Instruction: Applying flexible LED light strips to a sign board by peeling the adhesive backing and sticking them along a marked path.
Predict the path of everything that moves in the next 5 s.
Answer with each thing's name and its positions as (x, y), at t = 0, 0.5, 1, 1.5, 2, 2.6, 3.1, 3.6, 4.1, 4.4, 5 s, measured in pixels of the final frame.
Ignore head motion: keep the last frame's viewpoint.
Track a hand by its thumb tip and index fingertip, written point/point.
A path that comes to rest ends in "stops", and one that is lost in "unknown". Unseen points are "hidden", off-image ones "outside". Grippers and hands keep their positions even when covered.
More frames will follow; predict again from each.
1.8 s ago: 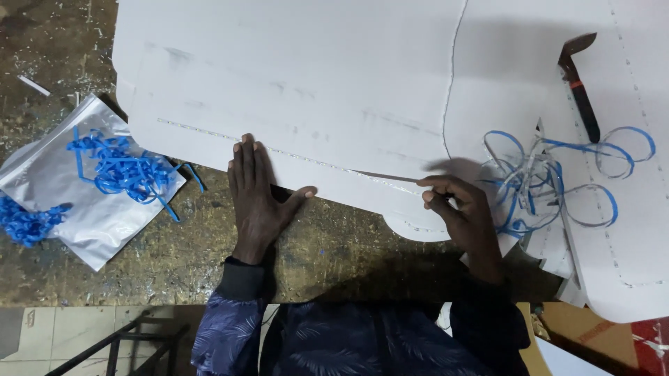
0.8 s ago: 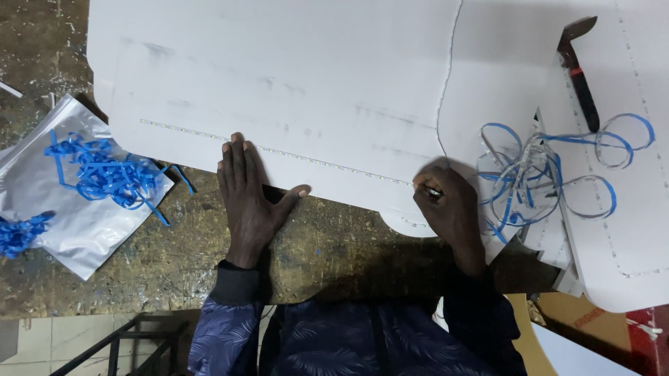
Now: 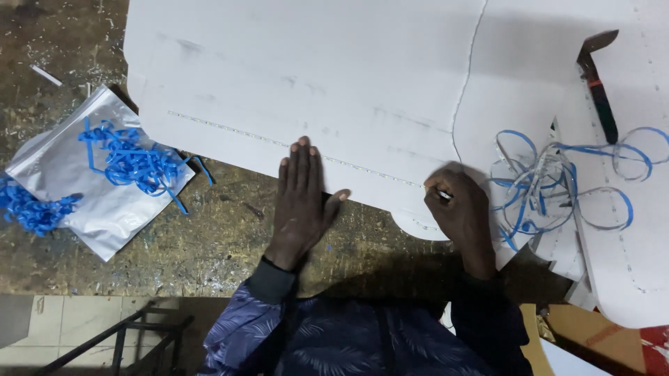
large white rounded sign board: (329, 78) (329, 78) (358, 73) (350, 53) (309, 20) (296, 27) (283, 0) stops
flexible white LED strip: (408, 184) (424, 187) (473, 202) (460, 188) (382, 158) (372, 157) (381, 166) (383, 162) (384, 157) (378, 155) (377, 152)
long looped blue adhesive backing: (549, 188) (549, 188) (576, 179) (588, 177) (570, 190) (550, 191) (529, 189) (541, 187) (549, 189) (544, 185) (539, 183)
left hand: (352, 194)/(316, 150) (435, 241)/(425, 186) (443, 239)/(445, 193) (423, 219)/(433, 186) (331, 177)/(327, 150) (349, 183)/(332, 137) (376, 189)/(365, 155) (370, 182)/(371, 159) (370, 167)/(374, 163) (370, 167)/(374, 163) (364, 170)/(376, 162)
right hand: (430, 193)/(426, 185) (426, 189)/(427, 186) (488, 204)/(493, 203) (492, 195)/(495, 194) (456, 179)/(449, 171) (411, 174)/(408, 156) (391, 176)/(401, 174) (402, 173)/(399, 169) (396, 154)/(398, 150) (388, 148)/(392, 140) (386, 146)/(387, 137)

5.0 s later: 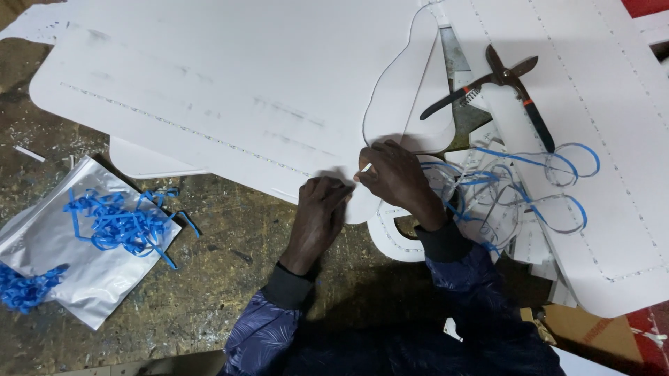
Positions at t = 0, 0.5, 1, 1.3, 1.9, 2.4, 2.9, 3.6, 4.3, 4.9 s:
large white rounded sign board: (246, 70) (246, 70) (246, 70) (246, 70) (261, 63) (269, 91) (373, 60) (359, 57) (346, 67) (346, 67)
flexible white LED strip: (354, 184) (355, 183) (356, 180) (365, 170) (371, 164) (370, 209) (334, 187) (306, 162) (311, 193) (336, 161)
long looped blue adhesive backing: (500, 193) (501, 192) (498, 192) (505, 194) (522, 186) (520, 198) (497, 206) (474, 198) (469, 212) (511, 172)
left hand: (345, 202)/(355, 193) (344, 203)/(354, 194) (342, 207)/(356, 196) (353, 207)/(354, 196) (339, 187)/(327, 174) (346, 238)/(310, 203) (303, 188)/(289, 152) (314, 189)/(298, 152) (313, 195)/(317, 158) (315, 190)/(298, 156)
right hand: (362, 177)/(362, 168) (361, 176)/(360, 166) (362, 175)/(363, 165) (380, 170)/(382, 145) (408, 159)/(417, 131) (416, 176)/(420, 161) (389, 194)/(403, 179) (356, 183)/(357, 162) (345, 215)/(340, 195) (589, 146)/(592, 134)

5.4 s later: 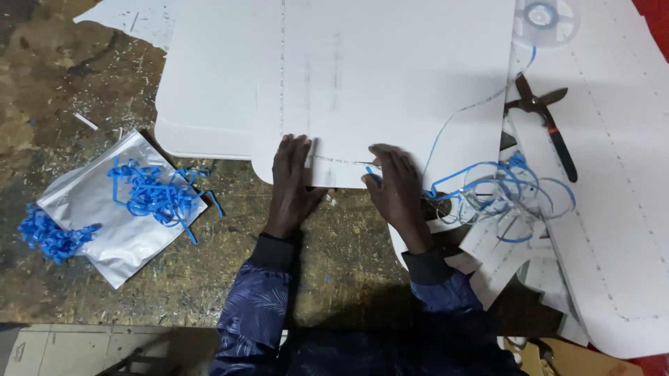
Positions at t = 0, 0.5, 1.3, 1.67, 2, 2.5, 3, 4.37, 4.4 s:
flexible white LED strip: (345, 162) (363, 162) (344, 163) (338, 161) (344, 157) (350, 160) (352, 160) (392, 162) (393, 162)
left hand: (331, 189)/(310, 139) (333, 190)/(308, 139) (324, 193)/(292, 141) (323, 192)/(291, 155) (323, 190)/(296, 159) (323, 190)/(295, 158) (323, 189)/(296, 157) (392, 192)/(387, 160) (392, 192)/(386, 160)
right hand: (363, 177)/(370, 148) (404, 168)/(405, 165) (373, 169)/(375, 168) (383, 180)/(371, 165) (393, 161)/(382, 148) (388, 164)/(385, 158) (387, 167)/(386, 160) (396, 162)/(399, 161) (399, 161)/(401, 161)

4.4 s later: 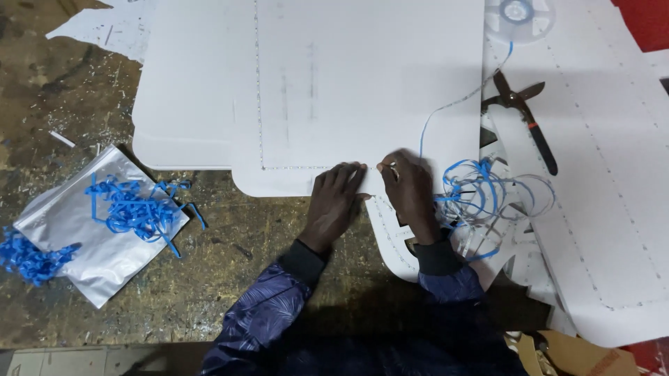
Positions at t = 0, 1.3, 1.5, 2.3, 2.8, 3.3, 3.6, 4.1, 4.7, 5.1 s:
large white rounded sign board: (358, 75) (358, 75) (358, 75) (358, 75) (338, 77) (324, 89) (321, 97) stops
flexible white LED strip: (371, 167) (375, 167) (375, 165) (392, 166) (394, 172) (372, 188) (371, 194) (381, 195) (383, 192) (387, 191)
left hand: (372, 198)/(365, 166) (359, 198)/(349, 167) (356, 198)/(350, 167) (396, 199)/(391, 170) (379, 206)/(372, 183) (344, 216)/(340, 196) (341, 216)/(356, 197) (364, 213)/(356, 187) (364, 215)/(355, 189) (370, 218)/(363, 191)
right hand: (378, 166)/(380, 166) (397, 166)/(395, 164) (398, 165)/(397, 164) (396, 164)/(395, 158) (482, 168)/(475, 166) (389, 202)/(391, 187) (391, 201)/(389, 190) (409, 198)/(411, 191) (414, 197)/(410, 187) (414, 194)/(411, 188)

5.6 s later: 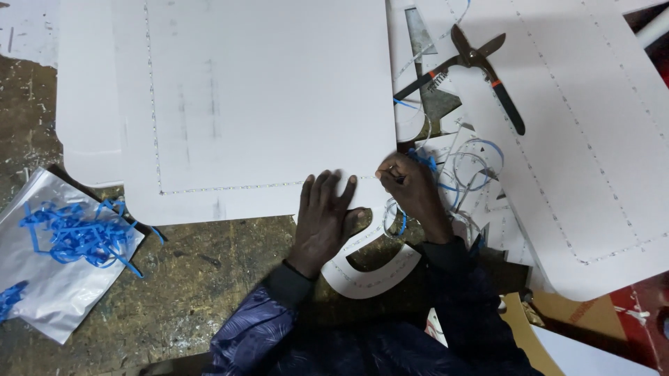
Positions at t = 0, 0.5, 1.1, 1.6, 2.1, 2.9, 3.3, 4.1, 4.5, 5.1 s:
long looped blue adhesive backing: (444, 180) (447, 179) (446, 182) (443, 181) (446, 185) (426, 201) (419, 203) (415, 208) stops
left hand: (367, 214)/(353, 177) (380, 208)/(364, 174) (380, 209)/(363, 177) (376, 208)/(363, 173) (358, 197)/(356, 172) (362, 199)/(363, 176) (364, 189)/(370, 174) (361, 197)/(372, 180) (364, 191)/(370, 176) (369, 197)/(375, 177)
right hand: (382, 178)/(377, 171) (385, 182)/(379, 172) (388, 177)/(383, 170) (390, 178)/(383, 171) (387, 182)/(384, 177) (386, 168)/(378, 163) (377, 157)/(375, 156) (365, 161)/(367, 158) (372, 158)/(370, 155) (386, 174)/(390, 173)

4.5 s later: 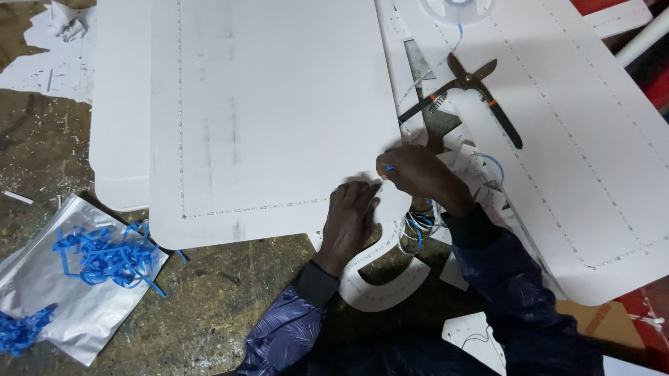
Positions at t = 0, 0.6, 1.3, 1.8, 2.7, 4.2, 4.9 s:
right hand: (382, 174)/(380, 171) (396, 188)/(400, 187) (387, 176)/(383, 167) (393, 179)/(387, 177) (383, 177)/(381, 174) (376, 179)/(375, 171) (383, 176)/(376, 165)

